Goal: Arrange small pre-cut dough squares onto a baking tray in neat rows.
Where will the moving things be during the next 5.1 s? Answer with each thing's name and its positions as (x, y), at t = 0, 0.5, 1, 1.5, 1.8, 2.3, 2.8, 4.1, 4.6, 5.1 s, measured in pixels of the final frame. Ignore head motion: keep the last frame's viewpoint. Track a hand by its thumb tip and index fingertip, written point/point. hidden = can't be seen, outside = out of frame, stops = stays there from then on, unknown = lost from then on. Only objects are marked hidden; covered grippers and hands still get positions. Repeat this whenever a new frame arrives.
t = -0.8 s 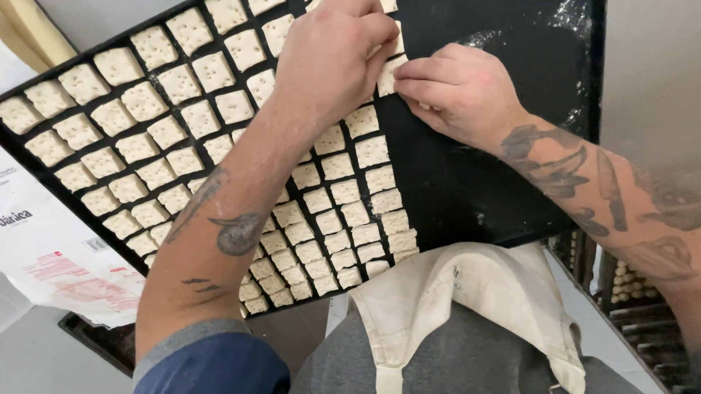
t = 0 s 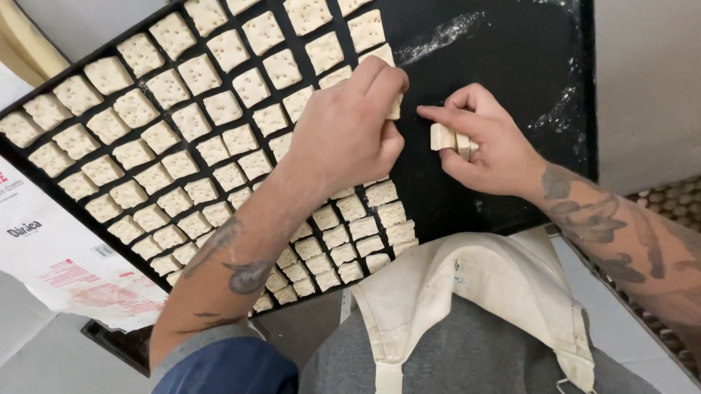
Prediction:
dough square: (441, 137) (395, 133) (395, 125) (401, 125) stops
dough square: hidden hidden hidden (350, 135) (414, 152) stops
dough square: hidden hidden hidden (477, 146) (461, 175) (418, 175) stops
dough square: hidden hidden hidden (491, 159) (479, 188) (455, 197) (433, 204) (438, 209) (440, 207) (428, 203)
dough square: hidden hidden hidden hidden hidden hidden hidden hidden (477, 223) (432, 221)
left hand: (380, 127)/(402, 78) (385, 109)/(385, 97) (391, 76)/(379, 83) (360, 146)/(354, 122) (409, 168)/(413, 157) (408, 168)/(413, 163) (415, 180)/(416, 177) (342, 5)/(342, 24) (438, 213)/(437, 202) (419, 211)/(421, 203)
right hand: (449, 147)/(418, 111) (407, 137)/(406, 135) (401, 134)/(403, 131) (459, 156)/(459, 132) (450, 181)/(450, 152) (429, 195)/(430, 183) (425, 210)/(424, 189) (536, 228)/(530, 217) (473, 234)/(466, 216) (436, 236)/(436, 227)

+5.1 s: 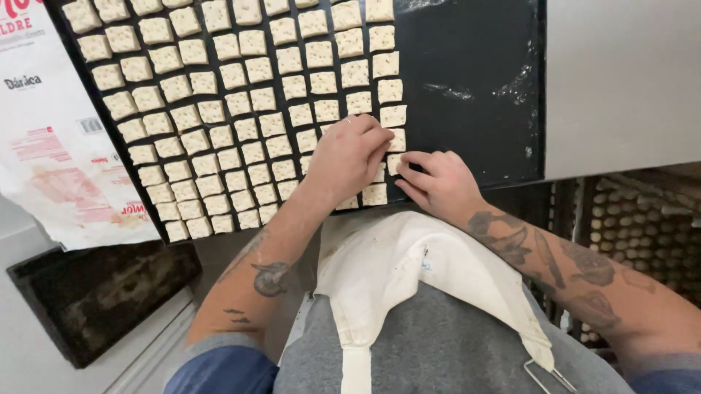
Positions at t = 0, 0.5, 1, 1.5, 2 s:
black baking tray: (320, 77) (320, 77) (320, 77) (320, 77) (335, 75)
left hand: (386, 142)/(389, 138) (323, 205)/(328, 197) (309, 237)/(309, 225) (270, 222)/(273, 219) (127, 183)/(152, 187)
right hand: (398, 178)/(399, 170) outside outside outside (541, 92)/(550, 103)

